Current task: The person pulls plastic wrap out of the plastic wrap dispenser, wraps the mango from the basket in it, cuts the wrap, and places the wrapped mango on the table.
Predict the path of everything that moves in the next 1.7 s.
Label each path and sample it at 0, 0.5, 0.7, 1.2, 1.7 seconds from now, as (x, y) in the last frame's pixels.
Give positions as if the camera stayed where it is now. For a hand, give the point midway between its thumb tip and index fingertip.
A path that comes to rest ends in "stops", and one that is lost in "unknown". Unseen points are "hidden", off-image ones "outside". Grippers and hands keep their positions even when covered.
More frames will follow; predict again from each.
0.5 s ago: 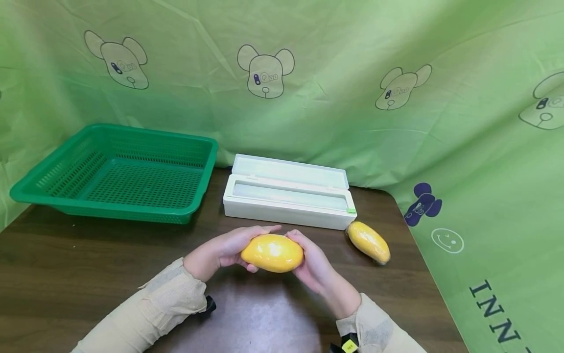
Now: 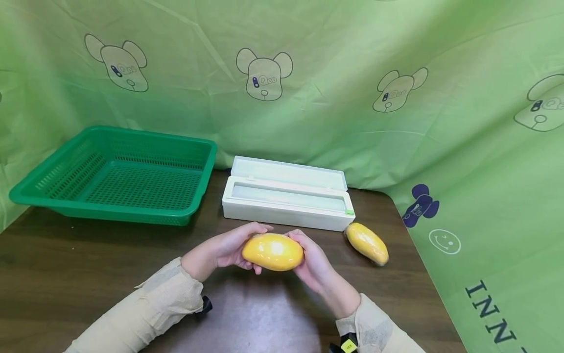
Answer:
right hand: (294, 237) (293, 234) (295, 232) (300, 228) (290, 236)

